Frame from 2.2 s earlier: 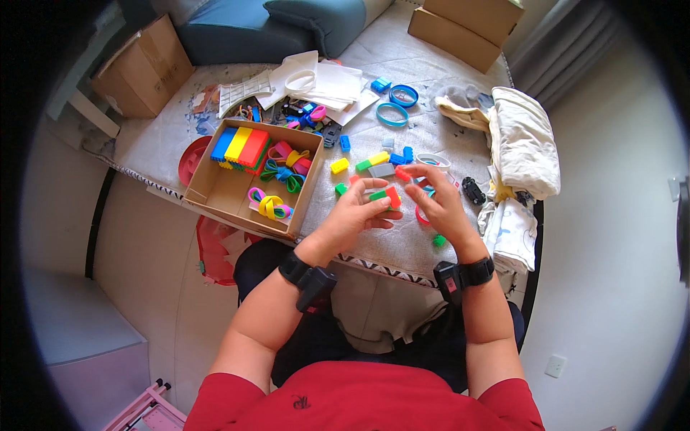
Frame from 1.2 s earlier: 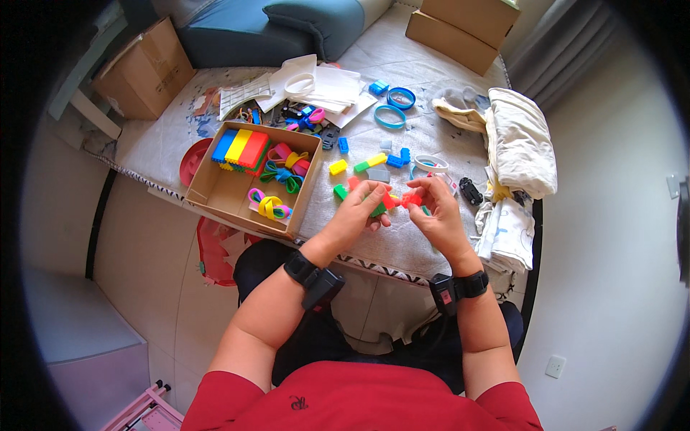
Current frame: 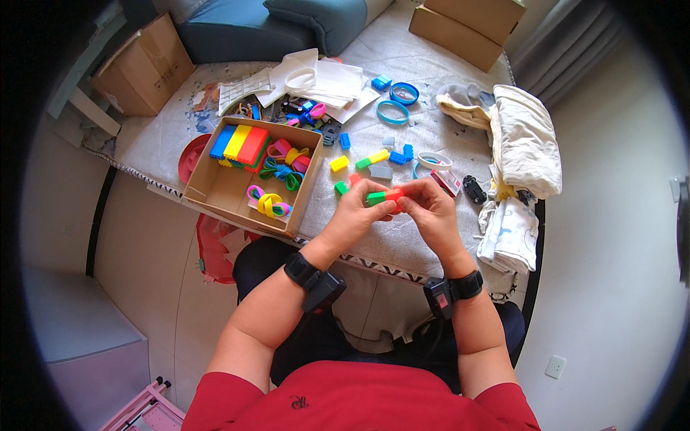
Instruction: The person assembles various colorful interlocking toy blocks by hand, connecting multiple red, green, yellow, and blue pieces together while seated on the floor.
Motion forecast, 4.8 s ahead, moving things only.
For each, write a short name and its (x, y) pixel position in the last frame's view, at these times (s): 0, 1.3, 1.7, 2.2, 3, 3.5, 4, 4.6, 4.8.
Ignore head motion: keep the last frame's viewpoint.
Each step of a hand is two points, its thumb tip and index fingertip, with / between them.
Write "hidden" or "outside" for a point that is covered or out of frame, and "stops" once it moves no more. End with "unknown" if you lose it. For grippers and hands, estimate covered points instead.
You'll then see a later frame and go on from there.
green and red block stack: (382, 197) (389, 202) (388, 206) (384, 203) (360, 177) (378, 189) (378, 188) (376, 193) (346, 173)
red toy block: (355, 179) (355, 179) (355, 179) (355, 179) (381, 176) (399, 175) (396, 179) (413, 182) (412, 181)
left hand: (393, 201)/(390, 193) (385, 190)/(390, 183) (389, 196)/(391, 183) (388, 193)/(391, 179) (358, 176)/(354, 149) (387, 190)/(382, 181) (389, 192)/(384, 182) (394, 203)/(387, 192) (353, 164)/(350, 160)
right hand: (401, 199)/(400, 190) (386, 221)/(395, 178) (379, 224)/(389, 186) (377, 227)/(390, 182) (374, 192)/(372, 174) (404, 184)/(398, 166) (402, 189)/(398, 170) (417, 186)/(412, 173) (410, 182)/(406, 166)

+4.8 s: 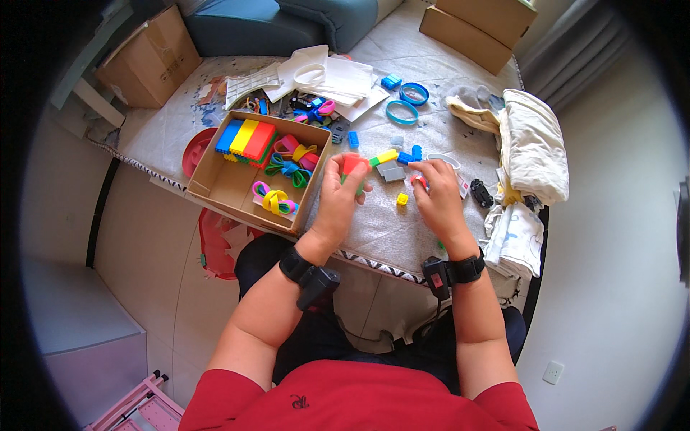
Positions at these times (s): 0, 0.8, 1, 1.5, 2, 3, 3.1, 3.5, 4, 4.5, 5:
green and red block stack: (354, 172) (391, 193) (391, 195) (394, 192) (365, 170) (355, 185) (360, 189) (378, 196) (381, 200) (381, 202) (383, 206)
yellow toy block: (346, 162) (346, 162) (346, 162) (346, 162) (346, 162) (378, 161) (386, 171) (401, 192) (402, 198) stops
blue toy block: (416, 152) (425, 158) (428, 171) (410, 202) (404, 200) hidden hidden hidden (401, 186) stops
left hand: (362, 163)/(358, 159) (400, 196)/(400, 188) (401, 200)/(401, 184) (400, 201)/(398, 177) (375, 179)/(368, 157) (365, 188)/(359, 170) (371, 196)/(369, 176) (388, 206)/(383, 184) (390, 210)/(387, 192) (389, 212)/(384, 196) (391, 216)/(389, 190)
right hand: (418, 183)/(414, 167) (428, 163)/(420, 153) (430, 171)/(426, 159) (411, 210)/(408, 191) (409, 212)/(400, 193) (378, 171)/(372, 152) (382, 182)/(381, 161) (397, 201)/(395, 182) (398, 208)/(398, 190) (399, 211)/(398, 192) (397, 213)/(399, 196)

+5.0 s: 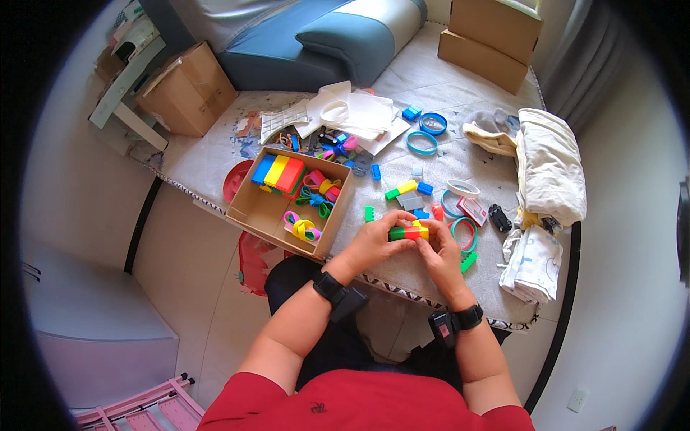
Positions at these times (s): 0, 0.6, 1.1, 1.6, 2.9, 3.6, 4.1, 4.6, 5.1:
green and red block stack: (404, 233) (404, 231) (404, 231) (403, 232) (337, 192) (267, 168) (264, 168) stops
yellow toy block: (422, 230) (421, 229) (421, 227) (420, 228) (362, 177) (282, 170) (280, 166) (268, 153) (268, 153)
left hand: (412, 243)/(410, 218) (412, 244)/(411, 218) (410, 243)/(409, 214) (409, 243)/(405, 219) (359, 189)/(350, 168) (263, 167)/(266, 158) (269, 183)/(265, 160) (369, 206)/(377, 190) (385, 212)/(394, 186)
right hand: (418, 240)/(420, 223) (418, 241)/(420, 221) (422, 240)/(420, 220) (422, 238)/(419, 218) (356, 212)/(357, 155) (275, 184)/(272, 146) (281, 175)/(276, 153) (432, 181)/(427, 167) (437, 214)/(432, 195)

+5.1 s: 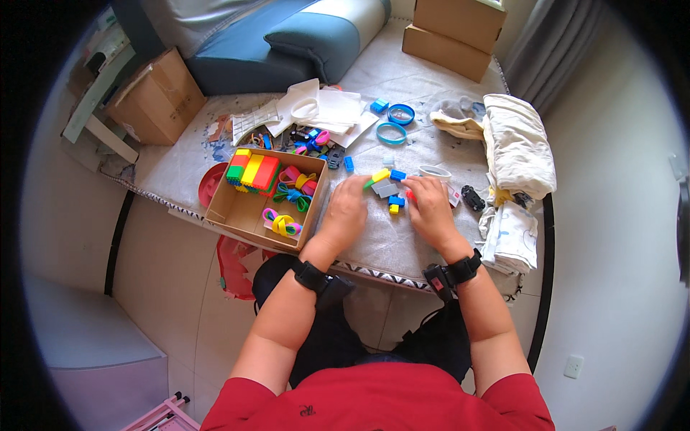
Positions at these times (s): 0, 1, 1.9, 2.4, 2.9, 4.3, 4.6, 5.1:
green and yellow block bar: (376, 178) (376, 199) (377, 199) (369, 193) (380, 223) stops
blue toy block: (397, 200) (397, 200) (397, 200) (393, 202) (403, 208) (386, 206) stops
blue toy block: (398, 175) (398, 175) hidden hidden (417, 214) (395, 201) stops
left hand: (361, 203)/(368, 176) (372, 207)/(373, 186) (379, 210)/(375, 191) (375, 204)/(368, 187) (380, 228)/(385, 212) (384, 215)/(384, 202) stops
right hand: (412, 200)/(405, 182) (384, 205)/(378, 192) (411, 201)/(400, 192) (404, 209)/(398, 199) (411, 219)/(411, 204) (396, 210)/(394, 192) stops

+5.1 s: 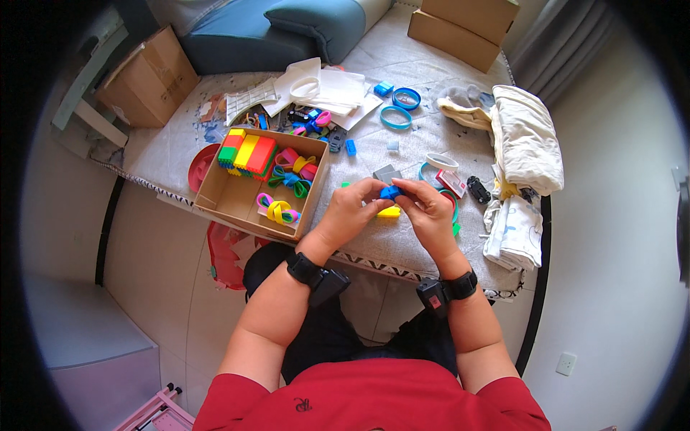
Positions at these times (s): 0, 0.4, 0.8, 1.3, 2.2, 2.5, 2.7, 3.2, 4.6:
blue toy block: (388, 194) (386, 195) (386, 193) (384, 186) (385, 189) (387, 193) (389, 193) (377, 183) (375, 181)
light blue toy block: (350, 147) (350, 147) (350, 147) (350, 147) (350, 147) (350, 147) (350, 147) (350, 147) (384, 171)
left hand: (385, 202)/(385, 189) (384, 203)/(383, 191) (384, 202)/(382, 189) (385, 195)/(381, 186) (385, 190)/(391, 187) stops
right hand: (398, 199)/(396, 181) (397, 200)/(393, 182) (397, 198)/(393, 180) (389, 204)/(390, 170) (387, 204)/(387, 178) (387, 205)/(388, 181) (387, 204)/(390, 181) (381, 198)/(382, 175) (391, 182)/(382, 161)

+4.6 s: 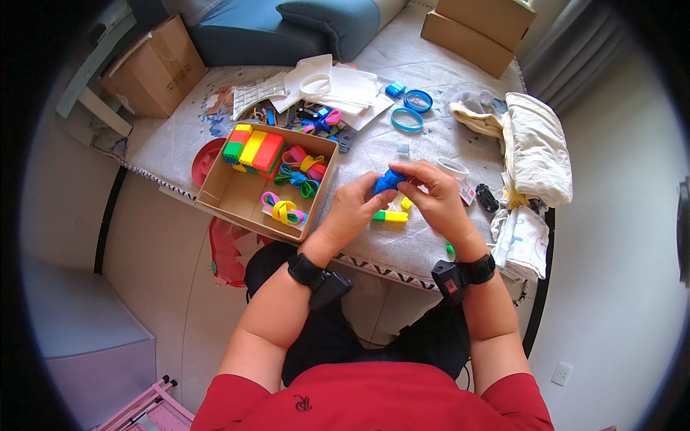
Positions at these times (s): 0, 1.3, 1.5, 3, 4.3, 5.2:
green and yellow block bar: (390, 217) (390, 217) (390, 217) (390, 217) (411, 216) (407, 221)
blue toy block: (384, 184) (389, 195) (392, 198) (373, 173) (388, 219) (385, 220)
small yellow toy block: (405, 203) (405, 203) (405, 203) (405, 203) (424, 215) (419, 221)
left hand: (393, 193)/(387, 189) (391, 188)/(393, 194) (390, 189)/(392, 194) (376, 175)/(377, 174) (391, 229)/(388, 213) (390, 233)/(389, 215)
right hand: (401, 186)/(393, 165) (386, 208)/(387, 176) (389, 208)/(389, 178) (424, 205)/(412, 193) (415, 211)/(412, 200) (409, 219)/(409, 208)

